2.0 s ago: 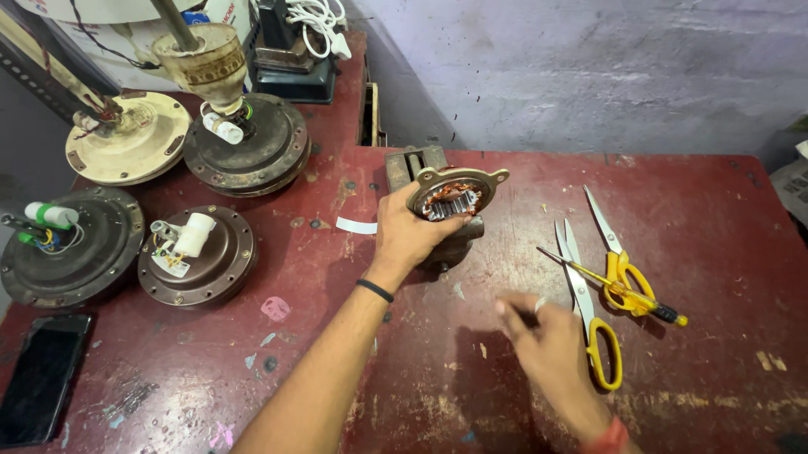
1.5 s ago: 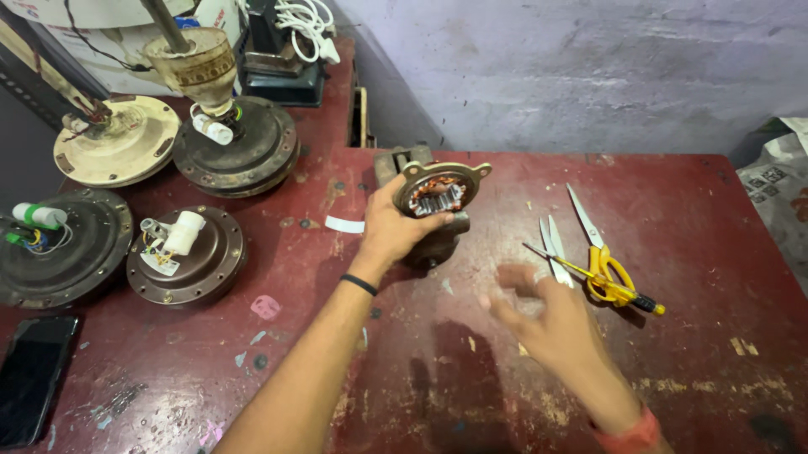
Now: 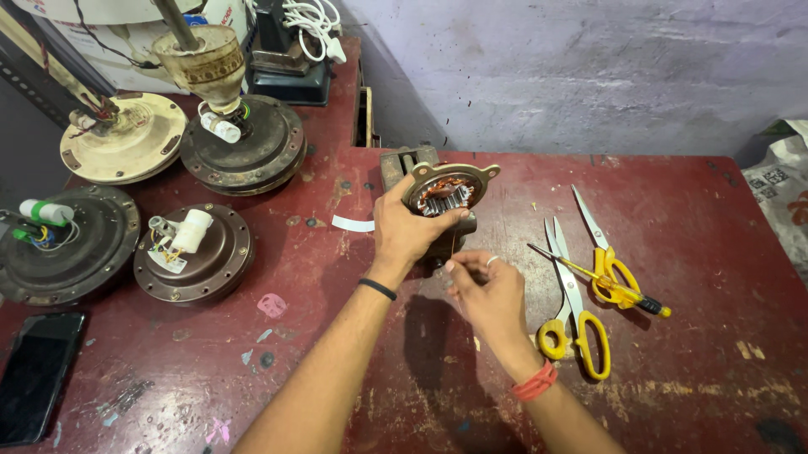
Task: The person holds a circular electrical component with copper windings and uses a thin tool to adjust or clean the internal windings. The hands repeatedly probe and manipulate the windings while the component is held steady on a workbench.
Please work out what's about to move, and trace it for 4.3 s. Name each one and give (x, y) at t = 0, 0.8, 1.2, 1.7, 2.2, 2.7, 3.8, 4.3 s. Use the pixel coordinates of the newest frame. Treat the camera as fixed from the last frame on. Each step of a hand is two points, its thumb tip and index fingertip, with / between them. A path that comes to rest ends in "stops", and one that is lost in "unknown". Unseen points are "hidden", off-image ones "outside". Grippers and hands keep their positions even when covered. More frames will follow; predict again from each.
left hand: (465, 213)/(441, 173) (438, 209)/(436, 177) (452, 222)/(438, 173) (446, 208)/(436, 175) (441, 206)/(432, 176) (439, 201)/(433, 180) (444, 219)/(441, 184) (447, 218)/(439, 178)
right hand: (452, 268)/(453, 263) (481, 211)/(488, 206) (463, 194)/(472, 191) (462, 213)/(468, 199) (453, 212)/(460, 204) (446, 221)/(454, 208) (455, 221)/(463, 211) (467, 216)/(469, 212)

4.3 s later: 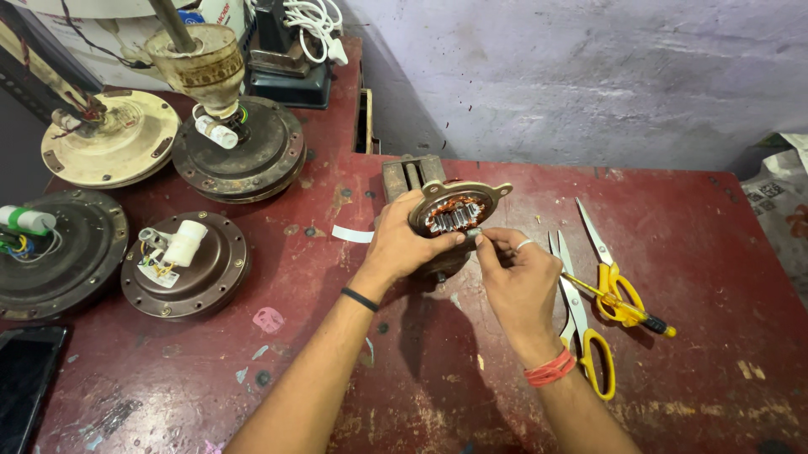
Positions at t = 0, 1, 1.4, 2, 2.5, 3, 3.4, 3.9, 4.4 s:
right hand: (483, 238)/(484, 234) (494, 263)/(502, 250) (469, 229)/(487, 198) (468, 234)/(476, 174) (469, 229)/(473, 178) (470, 229)/(487, 185) (468, 226)/(484, 179) (471, 228)/(491, 195) (475, 228)/(495, 196)

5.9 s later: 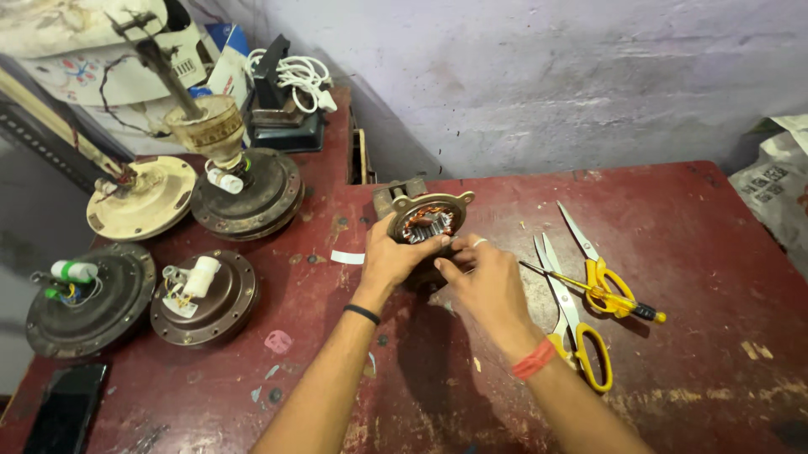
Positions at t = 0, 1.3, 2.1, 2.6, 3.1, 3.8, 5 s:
left hand: (445, 237)/(430, 209) (439, 236)/(425, 216) (426, 237)/(422, 217) (437, 241)/(423, 211) (431, 241)/(422, 209) (432, 246)/(422, 209) (438, 243)/(428, 214)
right hand: (440, 261)/(455, 247) (461, 268)/(463, 259) (438, 230)/(438, 219) (448, 242)/(451, 230) (439, 235)/(444, 226) stops

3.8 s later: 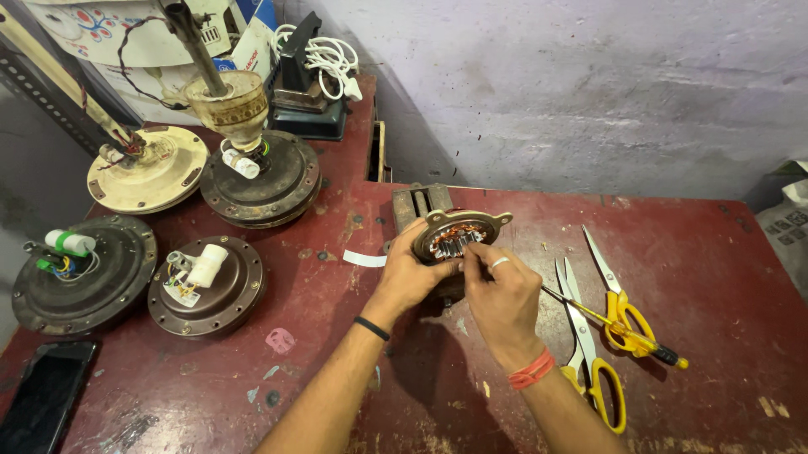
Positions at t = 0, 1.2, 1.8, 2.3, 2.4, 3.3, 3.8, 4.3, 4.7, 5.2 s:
left hand: (460, 264)/(453, 223) (467, 262)/(458, 229) (467, 265)/(458, 236) (456, 271)/(457, 242) (457, 273)/(458, 244) (442, 271)/(450, 246) (441, 269)/(449, 251) (438, 258)/(455, 233) (440, 271)/(458, 242) (454, 266)/(452, 243)
right hand: (467, 252)/(472, 243) (471, 258)/(475, 247) (473, 262)/(472, 243) (475, 263)/(477, 250) (474, 262)/(476, 249) (465, 252)/(491, 248) (469, 255)/(488, 250) (463, 261)/(479, 258) stops

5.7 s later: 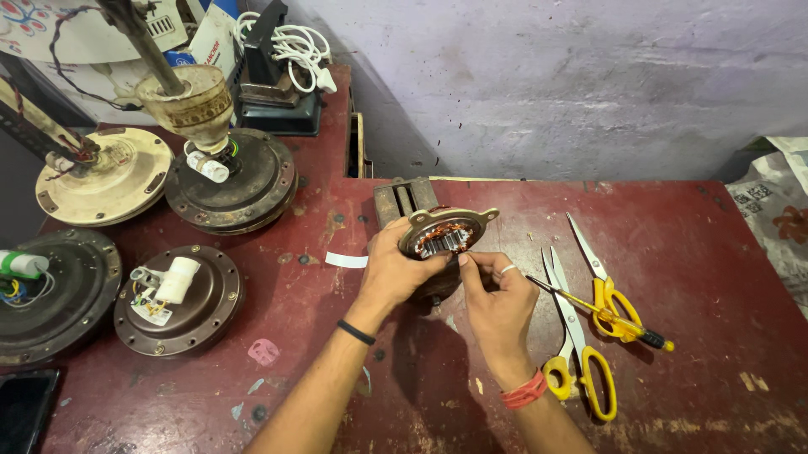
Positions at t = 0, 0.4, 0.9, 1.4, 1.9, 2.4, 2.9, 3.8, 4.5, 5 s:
right hand: (465, 258)/(467, 258) (467, 260)/(469, 263) (463, 276)/(465, 283) (463, 267)/(465, 283) (466, 272)/(467, 288) (465, 260)/(473, 256) (460, 254)/(464, 246) (460, 250)/(477, 222) (455, 246)/(480, 215) (460, 253)/(479, 194)

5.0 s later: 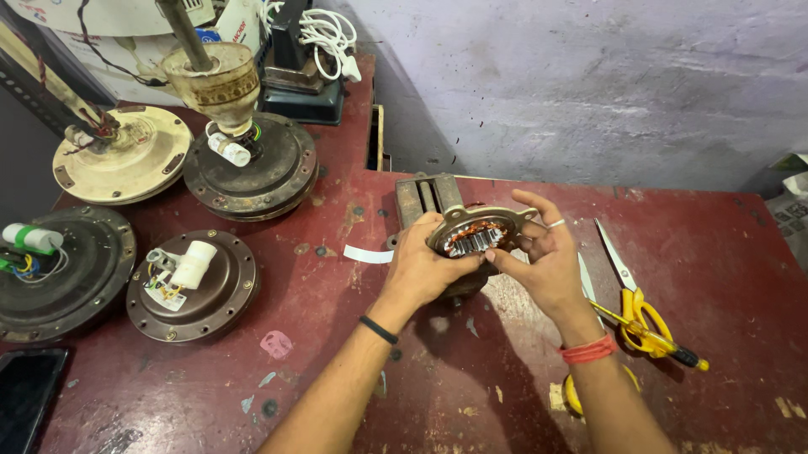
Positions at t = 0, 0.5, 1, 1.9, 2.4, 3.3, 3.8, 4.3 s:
left hand: (480, 259)/(470, 235) (482, 259)/(468, 225) (478, 256)/(468, 224) (482, 263)/(474, 232) (482, 259)/(474, 231) (482, 261)/(478, 226) (491, 259)/(470, 209) (494, 252)/(481, 217)
right hand: (490, 256)/(514, 195) (489, 257)/(496, 194) (492, 258)/(509, 205) (494, 283)/(504, 283) (505, 291)/(516, 287) (497, 253)/(503, 228) (505, 267)/(522, 244) (516, 385)/(510, 376)

